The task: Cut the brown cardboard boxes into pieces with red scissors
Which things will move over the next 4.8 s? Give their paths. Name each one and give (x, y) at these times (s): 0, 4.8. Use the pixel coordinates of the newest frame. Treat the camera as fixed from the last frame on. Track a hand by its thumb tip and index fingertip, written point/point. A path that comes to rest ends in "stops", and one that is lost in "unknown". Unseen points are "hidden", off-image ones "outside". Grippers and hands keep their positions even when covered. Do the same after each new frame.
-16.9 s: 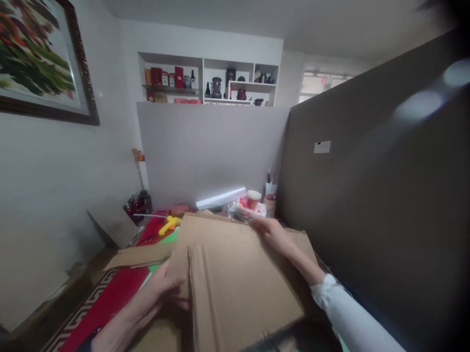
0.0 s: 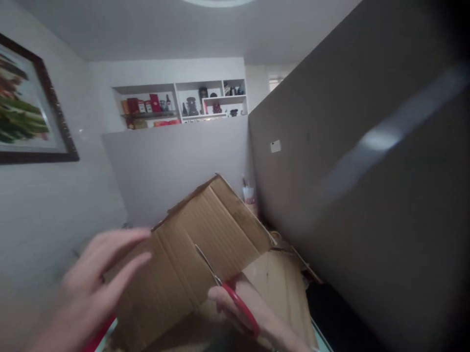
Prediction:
large brown cardboard sheet: (189, 262) (119, 351)
left hand: (152, 251)/(146, 230) (108, 331)/(141, 295)

